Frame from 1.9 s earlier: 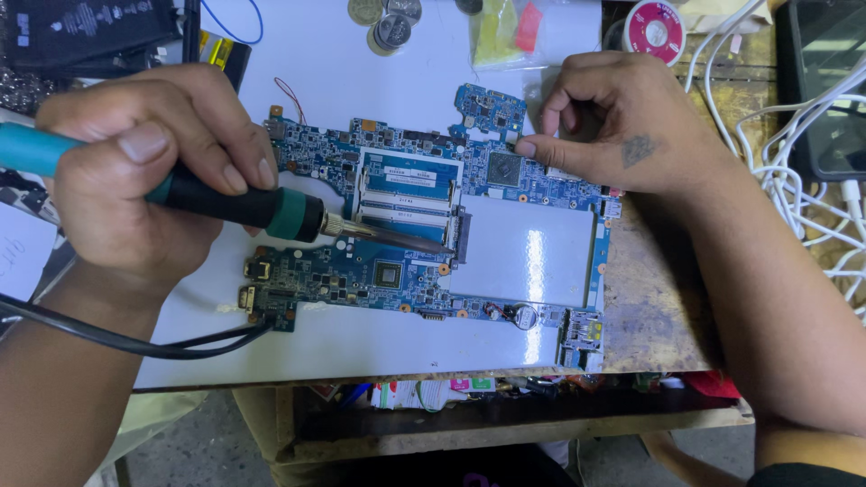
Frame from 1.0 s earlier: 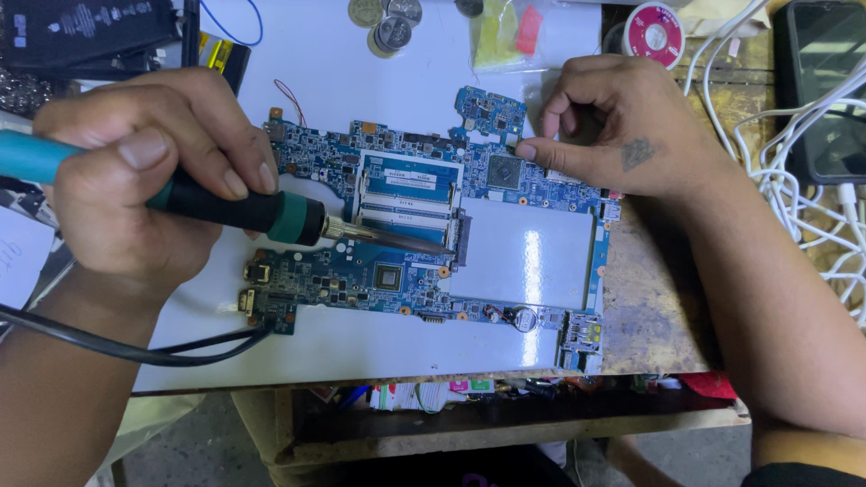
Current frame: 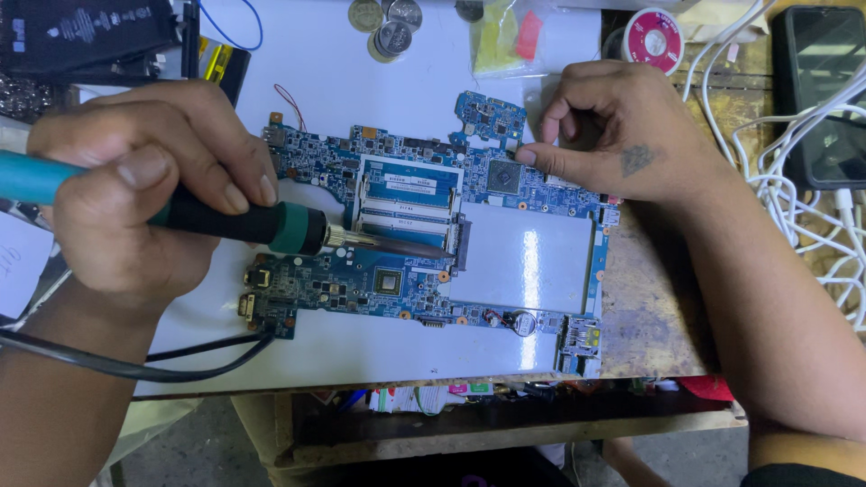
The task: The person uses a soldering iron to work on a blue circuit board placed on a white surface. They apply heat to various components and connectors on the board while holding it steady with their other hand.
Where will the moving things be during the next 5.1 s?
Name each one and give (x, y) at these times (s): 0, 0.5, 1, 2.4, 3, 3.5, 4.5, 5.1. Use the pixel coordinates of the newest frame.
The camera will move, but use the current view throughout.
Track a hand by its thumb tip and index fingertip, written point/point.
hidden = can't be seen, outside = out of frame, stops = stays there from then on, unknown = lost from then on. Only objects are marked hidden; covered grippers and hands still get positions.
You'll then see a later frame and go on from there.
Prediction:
teal and black soldering iron: (233, 221) (233, 226) (230, 221) (230, 220) (233, 218) (210, 211) (225, 203) (232, 211)
left hand: (173, 158)/(214, 215) (175, 157)/(211, 220) (146, 165)/(206, 223) (167, 151)/(212, 217) (159, 156)/(214, 215) (131, 137)/(191, 209) (161, 135)/(204, 201) (175, 145)/(208, 206)

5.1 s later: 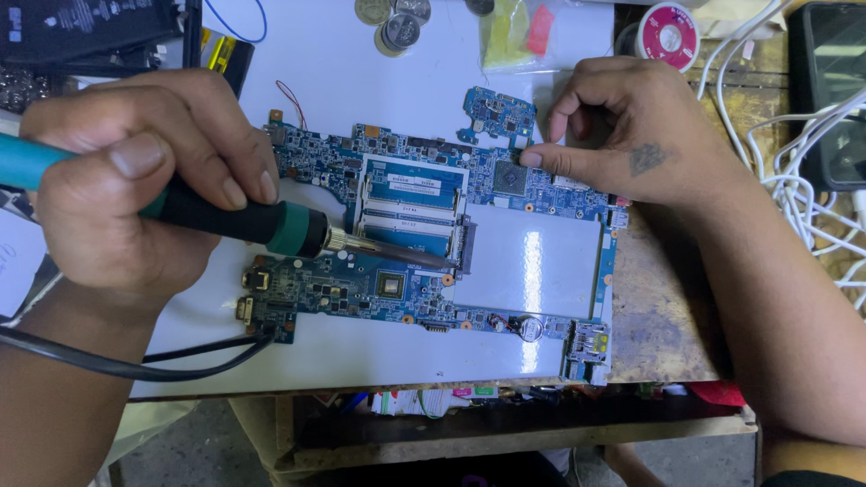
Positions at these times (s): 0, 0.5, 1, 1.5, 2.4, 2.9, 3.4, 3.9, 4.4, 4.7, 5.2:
teal and black soldering iron: (233, 218) (235, 212) (239, 219) (246, 189) (233, 171) (216, 99) (237, 185) (241, 200) (249, 208) stops
large blue circuit board: (429, 245) (430, 243) (430, 244) (432, 246) (431, 246) (430, 246) (425, 257) stops
left hand: (173, 152)/(208, 212) (168, 139)/(210, 208) (181, 145)/(213, 210) (173, 98)/(222, 174) (77, 68)/(174, 152) (156, 35)/(196, 92) (150, 90)/(196, 168) (186, 114)/(216, 196) (210, 121)/(225, 203) (212, 127)/(229, 207) (222, 125)/(229, 200)
right hand: (532, 163)/(566, 140) (532, 161)/(567, 140) (529, 164)/(565, 140) (532, 164)/(570, 142) (535, 167)/(568, 144) (530, 231)/(545, 161) (538, 232)/(541, 156) (535, 215)/(554, 161) stops

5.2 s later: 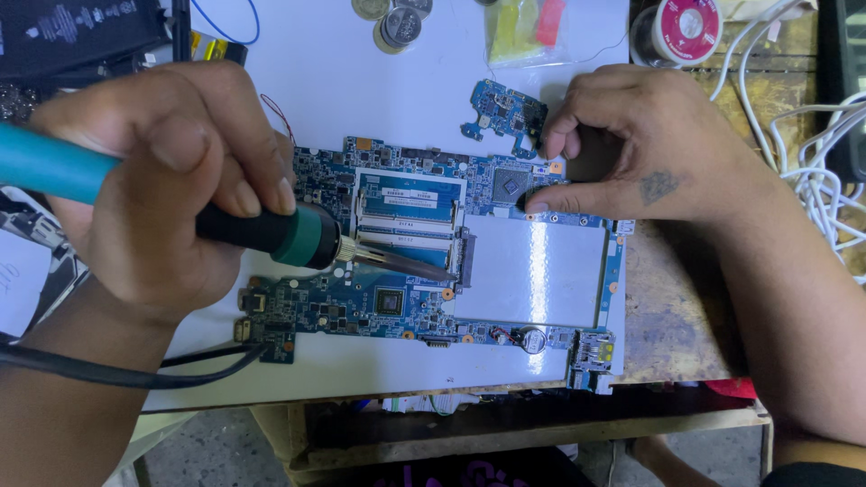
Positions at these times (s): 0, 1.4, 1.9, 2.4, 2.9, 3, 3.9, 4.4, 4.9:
teal and black soldering iron: (241, 223) (243, 213) (240, 204) (241, 191) (247, 185) (243, 182) (249, 198) (247, 204) (245, 209)
left hand: (199, 138)/(216, 211) (211, 116)/(226, 208) (198, 97)/(218, 195) (202, 87)/(218, 178) (210, 84)/(220, 175) (201, 85)/(214, 171) (214, 99)/(225, 183) (210, 98)/(217, 193) (200, 98)/(218, 193)

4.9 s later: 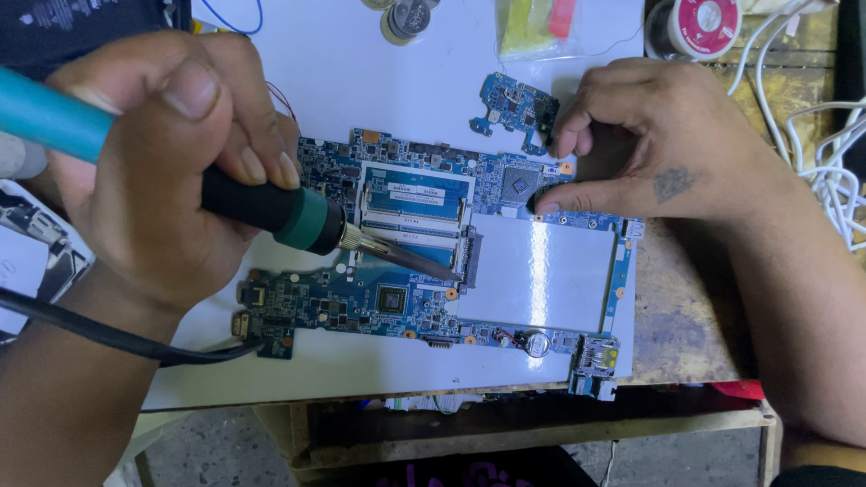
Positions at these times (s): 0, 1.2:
left hand: (196, 85)/(217, 186) (178, 93)/(211, 183)

